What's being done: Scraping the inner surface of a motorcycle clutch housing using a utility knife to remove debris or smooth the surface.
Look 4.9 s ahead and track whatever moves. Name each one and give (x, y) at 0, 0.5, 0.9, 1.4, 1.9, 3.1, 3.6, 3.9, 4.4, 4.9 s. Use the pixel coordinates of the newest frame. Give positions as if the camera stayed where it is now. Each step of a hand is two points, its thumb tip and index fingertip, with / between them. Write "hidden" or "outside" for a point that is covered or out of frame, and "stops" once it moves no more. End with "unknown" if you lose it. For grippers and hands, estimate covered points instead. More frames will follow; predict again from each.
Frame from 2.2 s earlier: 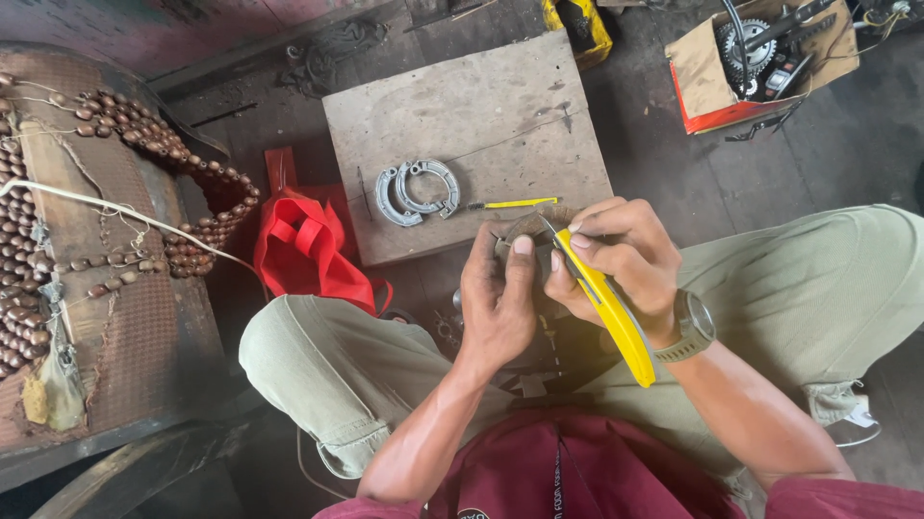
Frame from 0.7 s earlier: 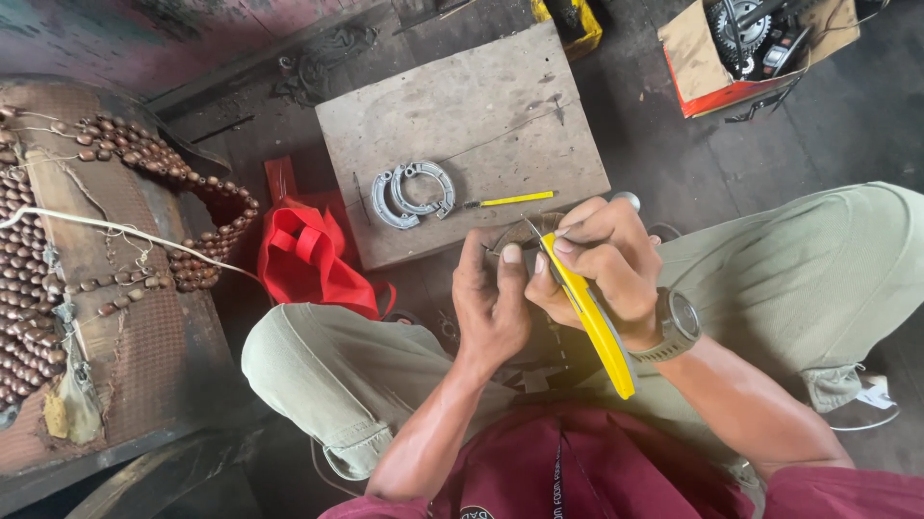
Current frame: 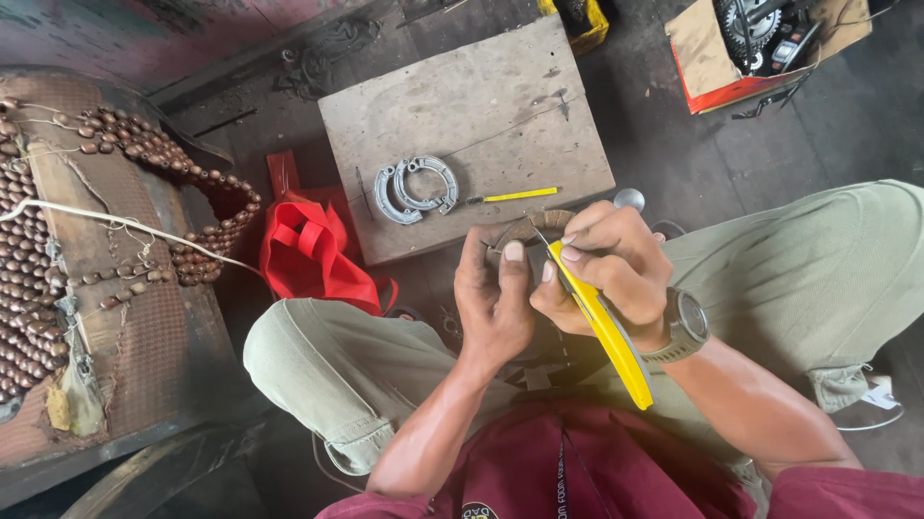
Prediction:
yellow utility knife: (601, 320) (605, 321) (610, 315) (633, 297) (678, 296) (600, 315) (603, 312) (597, 309) (599, 307) (597, 300)
right hand: (547, 262)/(566, 269) (548, 261)/(569, 269) (548, 262)/(569, 267) (559, 255)/(588, 245) (600, 263)/(626, 235) (543, 261)/(563, 261) (545, 257)/(564, 257) (546, 254)/(564, 259) (547, 251)/(568, 257) (545, 247)/(567, 251)

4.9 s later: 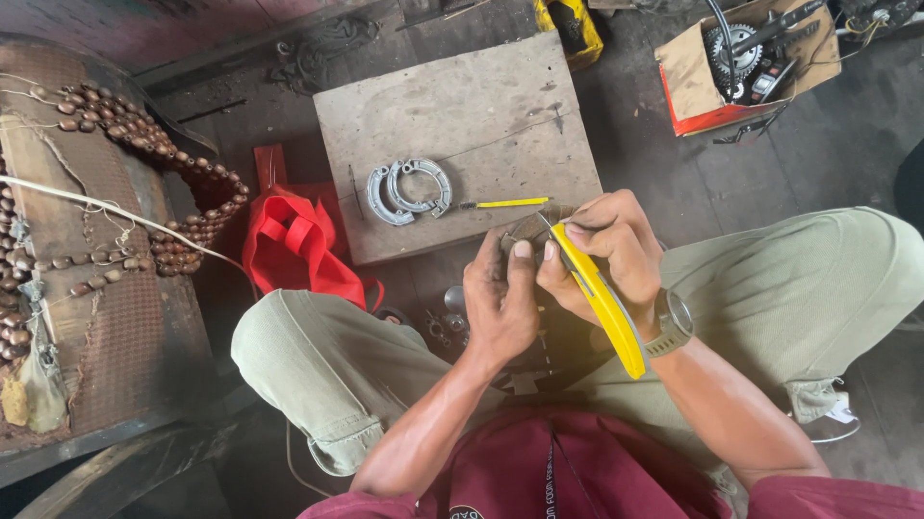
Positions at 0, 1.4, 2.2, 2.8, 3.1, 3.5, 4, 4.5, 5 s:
yellow utility knife: (601, 297) (599, 307) (613, 314) (610, 308) (608, 303) (619, 299) (621, 302) (615, 301) (605, 291)
left hand: (524, 243)/(545, 239) (521, 236)/(538, 250) (523, 239)/(547, 241) (521, 237)/(545, 240) (523, 246)/(543, 255) (531, 239)/(550, 266) (527, 244)/(546, 279) stops

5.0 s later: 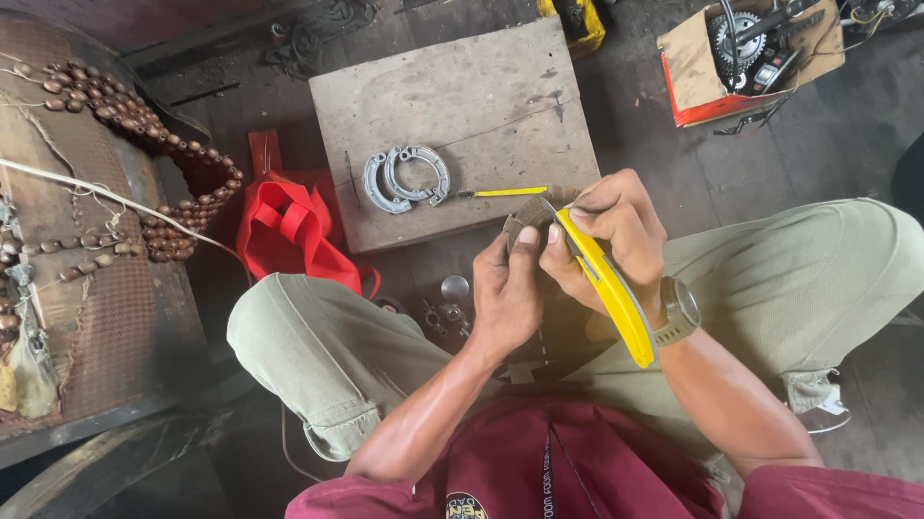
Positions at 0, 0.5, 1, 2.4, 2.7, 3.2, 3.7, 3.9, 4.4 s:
yellow utility knife: (608, 283) (609, 287) (616, 289) (600, 295) (602, 296) (600, 293) (597, 286) (597, 287) (598, 303)
left hand: (528, 227)/(542, 269) (525, 224)/(538, 264) (527, 227)/(539, 269) (489, 220)/(542, 209) (492, 224)/(537, 214) (490, 225)/(542, 214) (496, 229)/(535, 221) (495, 228)/(531, 221) (491, 226)/(524, 216)
right hand: (555, 227)/(577, 234) (553, 227)/(576, 233) (557, 228)/(580, 233) (543, 235)/(559, 239) (548, 236)/(565, 238) (545, 234)/(566, 235) (541, 232)/(563, 235) (541, 233)/(563, 234) (540, 242)/(557, 243)

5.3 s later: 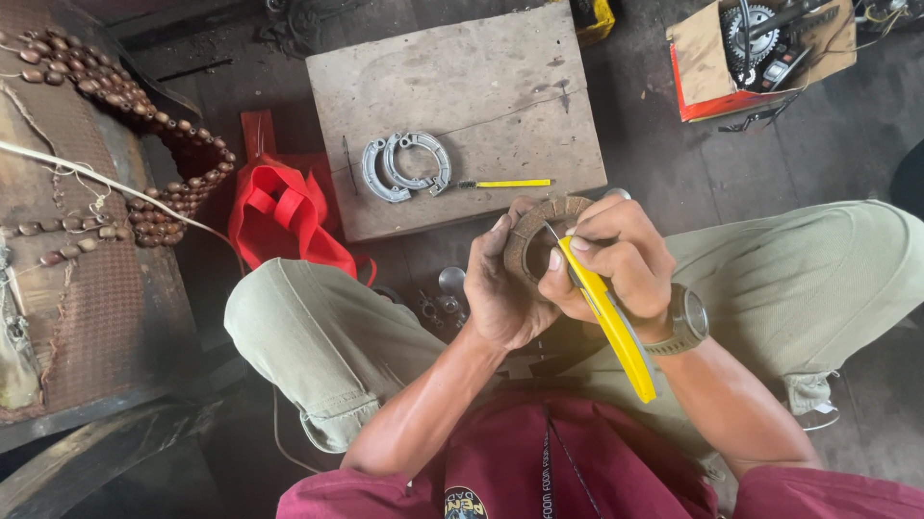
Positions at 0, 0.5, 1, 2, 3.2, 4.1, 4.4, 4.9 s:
yellow utility knife: (609, 311) (605, 308) (603, 304) (599, 291) (607, 299) (606, 293) (609, 305) (607, 297)
right hand: (551, 249)/(569, 252) (553, 243)/(569, 248) (553, 236)/(567, 246) (543, 237)/(568, 232) (550, 232)/(572, 239) stops

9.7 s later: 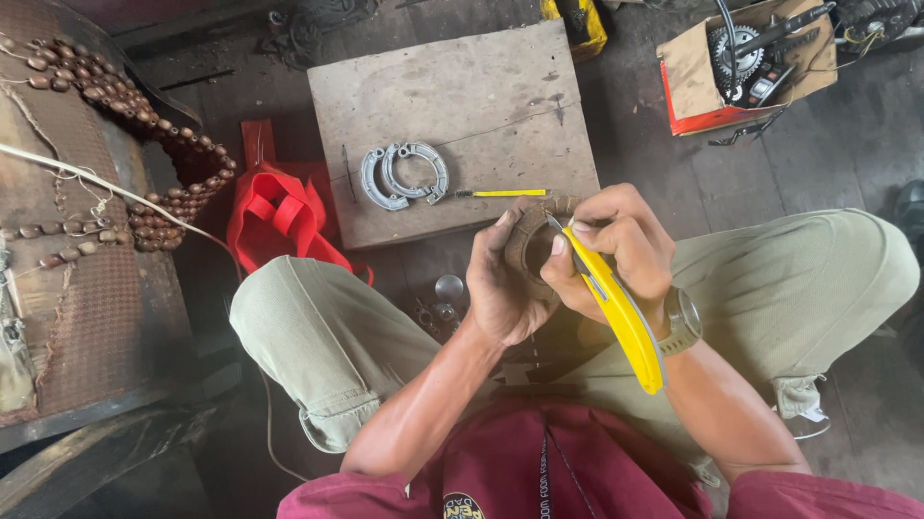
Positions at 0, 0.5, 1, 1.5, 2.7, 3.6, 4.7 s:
yellow utility knife: (616, 304) (614, 305) (618, 305) (613, 297) (627, 301) (646, 301) (624, 304)
left hand: (500, 215)/(537, 209) (504, 220)/(541, 216) (505, 221)/(539, 221) (505, 221)/(543, 222) (503, 221)/(545, 219) (514, 232)/(544, 240) (507, 219)/(544, 228)

